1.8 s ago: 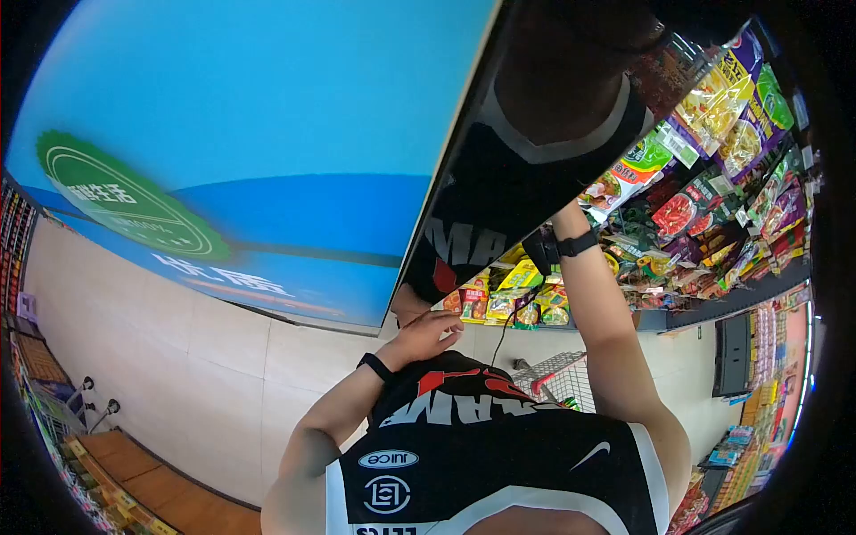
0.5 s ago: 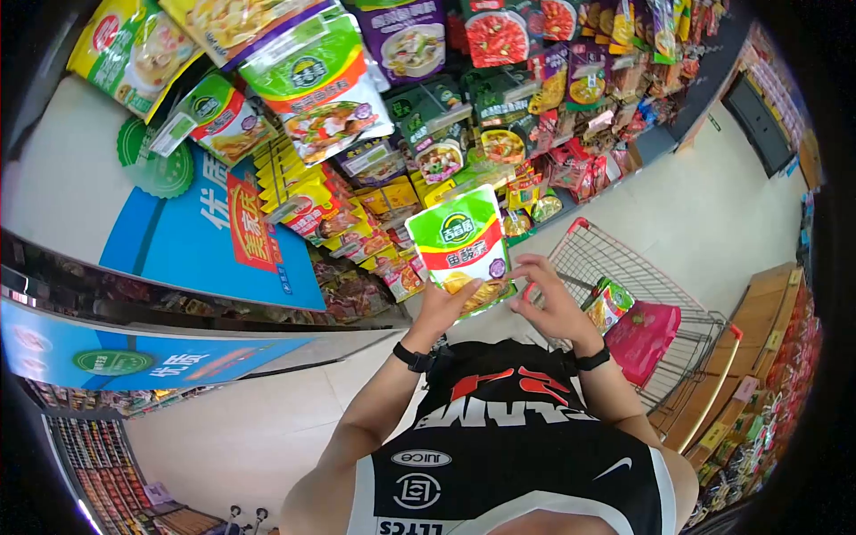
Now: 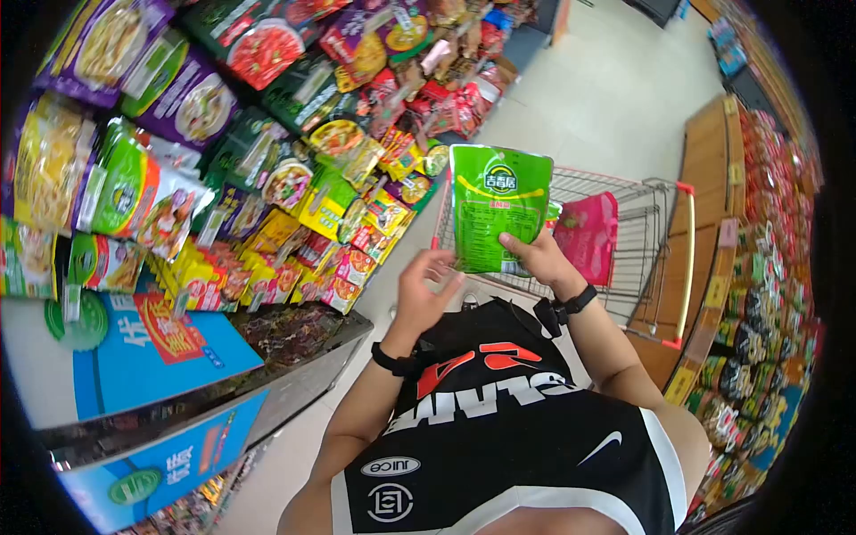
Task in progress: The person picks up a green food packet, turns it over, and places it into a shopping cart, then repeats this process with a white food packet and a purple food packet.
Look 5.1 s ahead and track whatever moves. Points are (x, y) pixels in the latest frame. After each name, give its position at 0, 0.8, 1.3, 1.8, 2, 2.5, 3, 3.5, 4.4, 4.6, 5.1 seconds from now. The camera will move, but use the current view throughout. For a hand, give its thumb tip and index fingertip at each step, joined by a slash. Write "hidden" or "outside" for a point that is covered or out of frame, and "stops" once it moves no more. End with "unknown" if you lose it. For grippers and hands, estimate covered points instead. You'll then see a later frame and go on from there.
green pickled vegetable packet: (499, 210) (440, 212) (437, 208) (395, 215) (392, 210) (380, 228) (389, 227) (397, 218) (576, 183) (571, 191) (563, 191)
left hand: (462, 281)/(454, 254) (442, 258)/(434, 243) (438, 284)/(433, 244) (402, 260)/(409, 260) (403, 256)/(409, 255) (406, 269)/(419, 255) (415, 276)/(425, 253) (420, 271)/(420, 244) (528, 232)/(528, 219) (527, 232)/(521, 220) (527, 240)/(519, 233)
right hand: (501, 237)/(495, 218) (454, 266)/(469, 224) (444, 251)/(444, 237) (431, 257)/(438, 236) (431, 249)/(439, 233) (416, 281)/(426, 267) (420, 290)/(428, 289) (429, 284)/(433, 279) (543, 235)/(547, 231) (546, 233)/(555, 232) (538, 233)/(551, 227)

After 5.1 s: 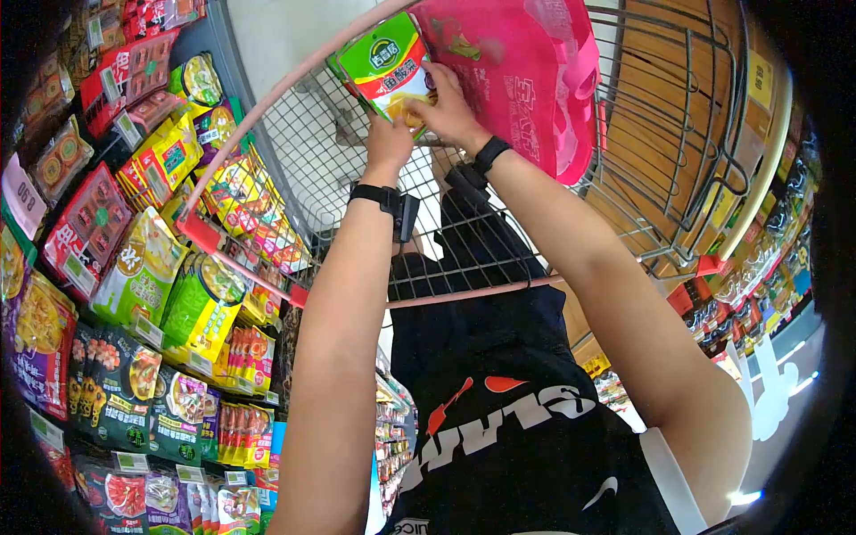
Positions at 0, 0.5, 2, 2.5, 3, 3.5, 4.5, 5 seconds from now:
green pickled vegetable packet: (245, 511) (245, 511) (245, 511) (245, 511) (245, 511) (247, 511) (338, 511) (354, 488)
left hand: (400, 117)/(378, 106) (384, 110)/(376, 110) (356, 466)/(352, 468) (341, 518)/(351, 532) (341, 515)/(348, 529) unknown
right hand: (409, 104)/(426, 63) (405, 126)/(395, 81) (309, 475)/(307, 472) (293, 520)/(285, 523) (254, 504)/(233, 508) (252, 508)/(245, 505) (341, 507)/(324, 503) (359, 490)/(345, 482)

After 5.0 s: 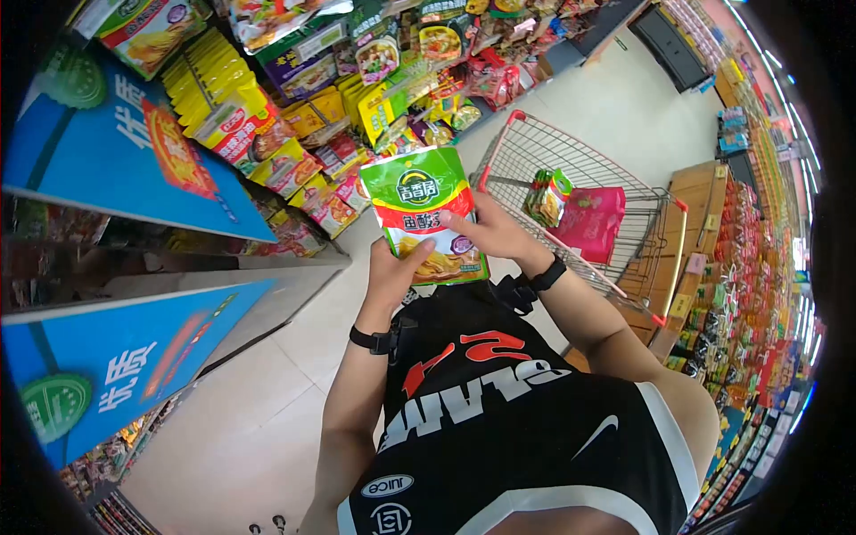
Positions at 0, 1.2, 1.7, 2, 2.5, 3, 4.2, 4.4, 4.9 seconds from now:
green pickled vegetable packet: (425, 219) (452, 216) (488, 180) (522, 177) (539, 179) (524, 177) (527, 177) (525, 179) (537, 177)
left hand: (431, 243)/(425, 228) (458, 239)/(449, 223) (493, 204)/(486, 186) (523, 192)/(513, 177) (547, 187)/(535, 170) (494, 164)/(491, 158) (539, 186)/(521, 162) (539, 189)/(524, 165) (541, 201)/(525, 177)
right hand: (441, 222)/(433, 201) (456, 204)/(455, 192) (508, 177)/(499, 167) (544, 160)/(533, 150) (551, 154)/(538, 151) (556, 190)/(537, 187) (556, 171)/(542, 174) (548, 187)/(540, 175) (562, 176)/(550, 169)

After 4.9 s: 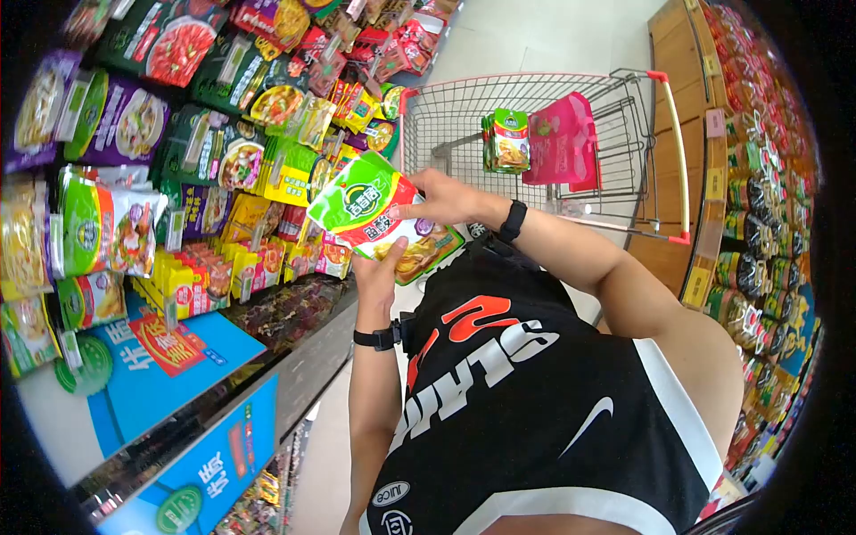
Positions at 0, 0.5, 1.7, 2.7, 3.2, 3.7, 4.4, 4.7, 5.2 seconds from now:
green pickled vegetable packet: (385, 219) (436, 169) (513, 140) stops
white, green and orange seasoning packet: (110, 229) (110, 229) (110, 229) (110, 229) (110, 229) (110, 229) (107, 235) (131, 232) (260, 218)
left hand: (405, 240)/(382, 220) (444, 187)/(434, 178) (480, 182)/(479, 188) (463, 209)/(463, 213) (323, 216)/(333, 224) (129, 268)/(110, 294) (125, 254)/(111, 257) (144, 282)/(131, 260) (267, 263)/(253, 242)
right hand: (394, 218)/(392, 204) (469, 180)/(461, 168) (521, 139)/(528, 141) (508, 141)/(514, 129) (507, 168)/(507, 171) (451, 184)/(452, 187) (470, 195)/(468, 198) (470, 197)/(469, 200) (350, 241)/(342, 218)

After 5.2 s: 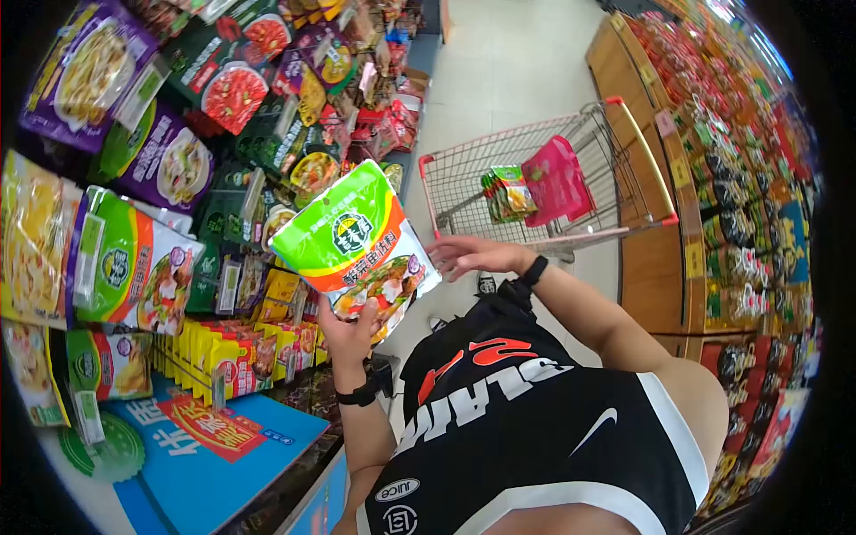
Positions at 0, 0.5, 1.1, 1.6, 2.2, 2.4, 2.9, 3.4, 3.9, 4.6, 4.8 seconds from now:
white, green and orange seasoning packet: (358, 254) (407, 254) (379, 267) (369, 260) (382, 284) (396, 276) (416, 254) (427, 231) (456, 226) (459, 193) (464, 201)
left hand: (373, 299)/(349, 281) (435, 291)/(426, 276) (393, 297)/(396, 280) (333, 323)/(344, 297) (371, 318)/(369, 300) (388, 309)/(385, 291) (415, 278)/(402, 261) (430, 254)/(409, 238) (466, 238)/(447, 228) (465, 199)/(451, 199) (467, 209)/(460, 210)
right hand: (458, 262)/(431, 252) (451, 290)/(444, 266) (435, 278)/(431, 268) (422, 206)/(402, 215) (414, 259)/(409, 252) (425, 255)/(423, 256) (445, 254)/(436, 237) (452, 226)/(446, 217) (479, 226)/(464, 221) (494, 182)/(473, 193) (493, 200)/(484, 204)

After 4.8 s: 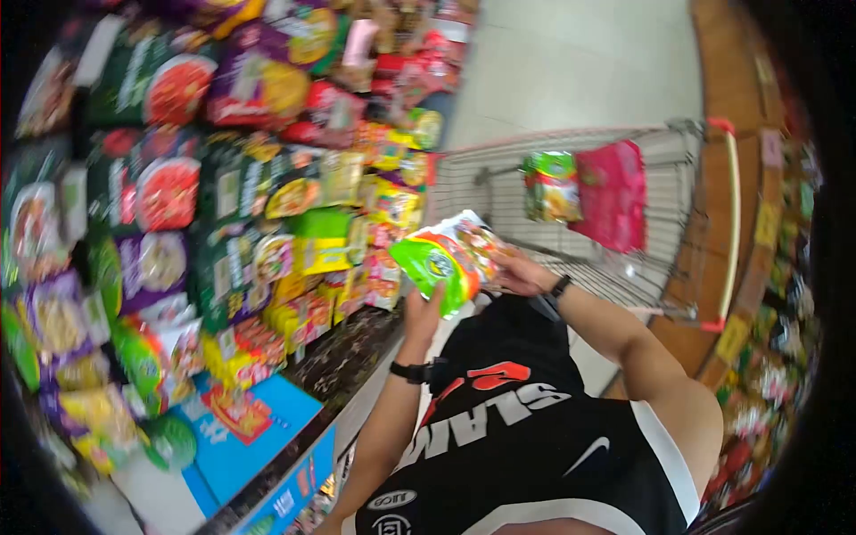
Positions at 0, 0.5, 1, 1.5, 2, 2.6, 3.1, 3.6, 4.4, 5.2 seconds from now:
white, green and orange seasoning packet: (449, 261) (502, 214) (488, 186) (487, 190) (489, 191) (489, 191) (489, 191) (489, 191) (489, 191) hidden
white, green and orange seasoning packet: (158, 364) (158, 364) (158, 364) (158, 364) (158, 364) (158, 364) (163, 361) (196, 398) (307, 391) (316, 391)
left hand: (444, 284)/(442, 274) (460, 292)/(463, 289) (453, 321)/(454, 317) (454, 327)/(454, 325) (405, 338)/(404, 335) (198, 380)/(186, 392) (193, 377)/(184, 372) (238, 421)/(223, 403) (352, 390)/(352, 364) (358, 427)/(342, 404)
right hand: (494, 254)/(486, 249) (520, 222)/(524, 216) (506, 194)/(513, 185) (503, 208)/(515, 203) (505, 211)/(503, 212) (513, 252)/(512, 253) (506, 267)/(504, 266) (465, 277)/(465, 276) (344, 415)/(353, 400) (363, 360)/(343, 339)

